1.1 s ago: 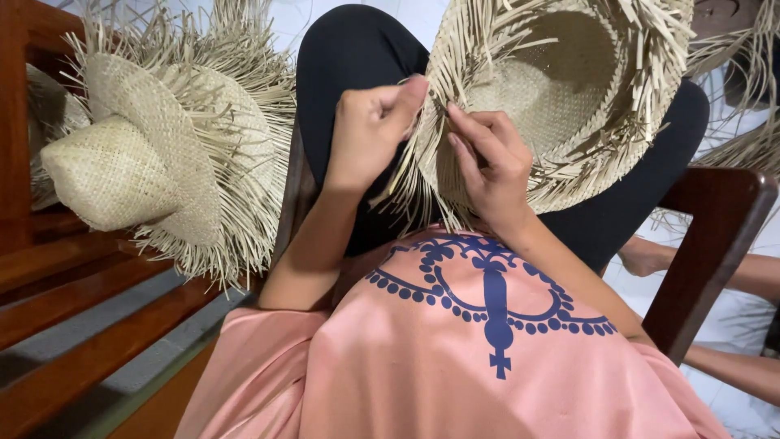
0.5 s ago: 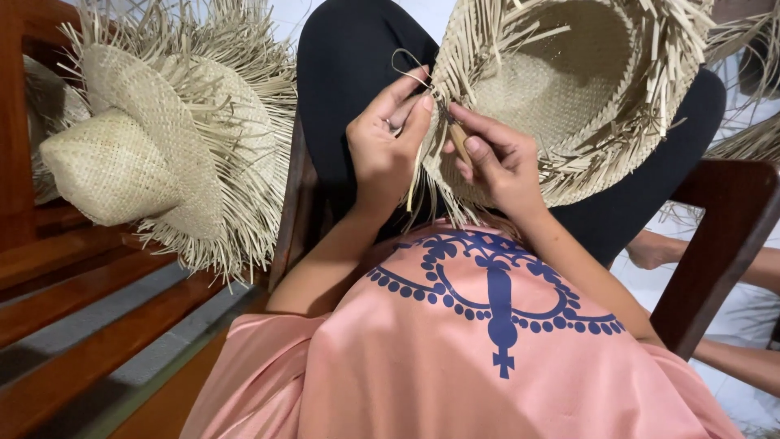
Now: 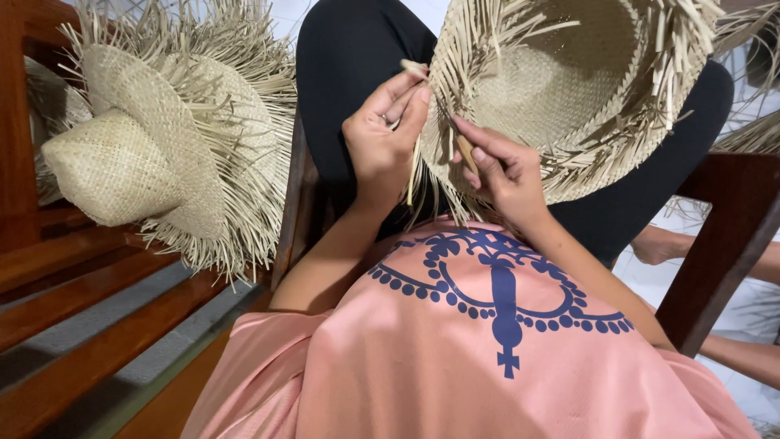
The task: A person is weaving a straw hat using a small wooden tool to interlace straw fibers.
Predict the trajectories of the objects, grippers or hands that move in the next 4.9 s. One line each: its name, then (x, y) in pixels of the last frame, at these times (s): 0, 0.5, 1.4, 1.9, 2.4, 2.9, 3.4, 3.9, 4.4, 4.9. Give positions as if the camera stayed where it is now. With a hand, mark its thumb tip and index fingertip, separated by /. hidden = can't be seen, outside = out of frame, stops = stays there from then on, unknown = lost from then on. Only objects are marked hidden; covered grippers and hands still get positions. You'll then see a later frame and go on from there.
fringed woven straw hat: (567, 73) (561, 74) (561, 73) (563, 76) (562, 66) (563, 89) (564, 86) (557, 83) stops
wooden-handled weaving tool: (463, 145) (480, 175) (494, 109) (494, 121) (548, 123) (510, 166) (518, 157) (649, 33) (631, 24) (635, 22)
left hand: (428, 95)/(422, 71) (426, 86)/(419, 61) (426, 86)/(425, 68) (434, 82)/(436, 69) (427, 46)/(432, 50) (455, 31)/(457, 23) (446, 15)/(456, 18) (451, 15)/(454, 16) (452, 16)/(454, 13) (447, 24)/(451, 16)
right hand: (471, 152)/(457, 119) (488, 177)/(474, 164) (449, 129)/(472, 138) (451, 139)/(468, 144) (496, 142)/(521, 103) (482, 174)/(496, 173) (489, 159)/(521, 174) (577, 34)/(593, 20) (561, 19)/(572, 11) (558, 17)/outside

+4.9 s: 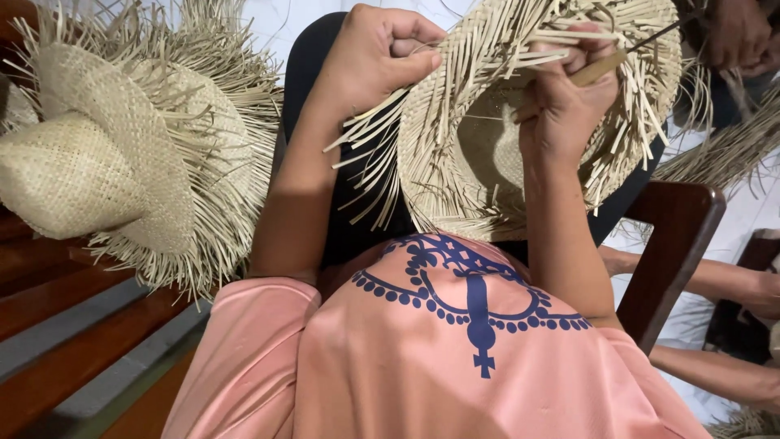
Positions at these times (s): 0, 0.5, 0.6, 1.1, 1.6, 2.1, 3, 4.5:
wooden-handled weaving tool: (600, 67) (592, 66) (592, 64) (585, 61) (598, 69) (603, 87) (612, 43) (462, 128)
right hand: (535, 57)/(577, 39) (532, 56)/(549, 49) (536, 49)/(550, 48) (538, 45)/(549, 54) (560, 49)/(573, 51) (558, 58)/(565, 44) (577, 16)/(582, 16) (462, 159)/(474, 126)

